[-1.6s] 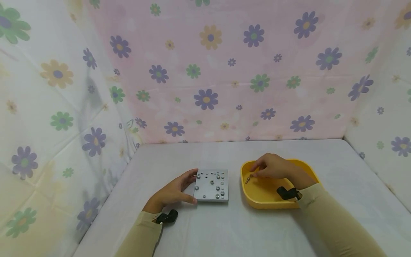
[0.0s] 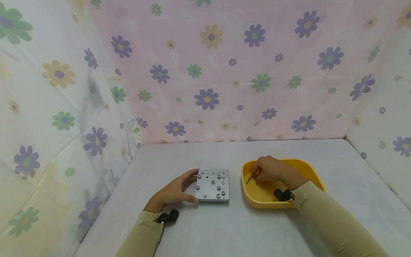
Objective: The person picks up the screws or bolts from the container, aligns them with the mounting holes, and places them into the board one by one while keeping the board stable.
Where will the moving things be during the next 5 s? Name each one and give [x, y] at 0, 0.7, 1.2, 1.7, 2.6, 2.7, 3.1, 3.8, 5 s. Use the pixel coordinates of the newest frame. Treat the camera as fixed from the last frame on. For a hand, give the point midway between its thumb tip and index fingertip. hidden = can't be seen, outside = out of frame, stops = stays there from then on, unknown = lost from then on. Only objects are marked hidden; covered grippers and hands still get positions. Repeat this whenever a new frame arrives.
small silver screw: [252, 176] [251, 177] [251, 177] [249, 176] [243, 169] [242, 168] [237, 166] [227, 167] [222, 171]
right hand: [250, 180] [250, 180] [248, 178] [246, 175] [239, 167] [238, 167] [232, 164] [222, 165] [217, 169]

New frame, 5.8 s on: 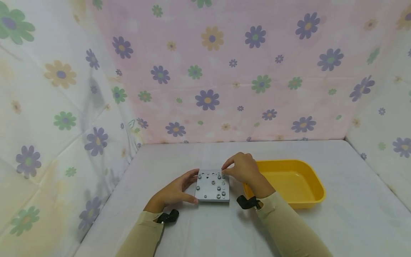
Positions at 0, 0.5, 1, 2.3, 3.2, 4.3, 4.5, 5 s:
right hand: [218, 171] [219, 172] [220, 173] [221, 170] [235, 171] [245, 175] [246, 177] [246, 181]

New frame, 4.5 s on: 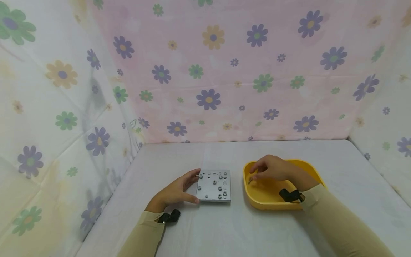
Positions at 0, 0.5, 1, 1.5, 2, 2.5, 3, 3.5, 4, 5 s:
small silver screw: [250, 181] [250, 181] [250, 181] [251, 183] [251, 184] [251, 185] [253, 185] [253, 183] [250, 177] [239, 164]
right hand: [248, 177] [247, 181] [249, 182] [249, 183] [248, 183] [248, 184] [250, 183] [250, 179] [247, 175] [235, 163]

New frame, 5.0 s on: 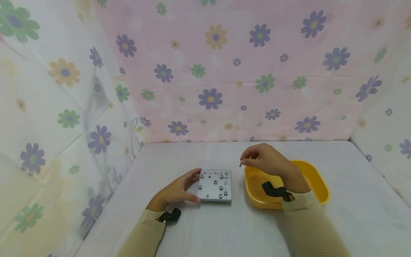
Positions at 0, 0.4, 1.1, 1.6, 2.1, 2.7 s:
small silver screw: [241, 164] [229, 162] [214, 169] [210, 172] [209, 173] hidden
right hand: [237, 163] [225, 160] [210, 167] [205, 170] [204, 172] unknown

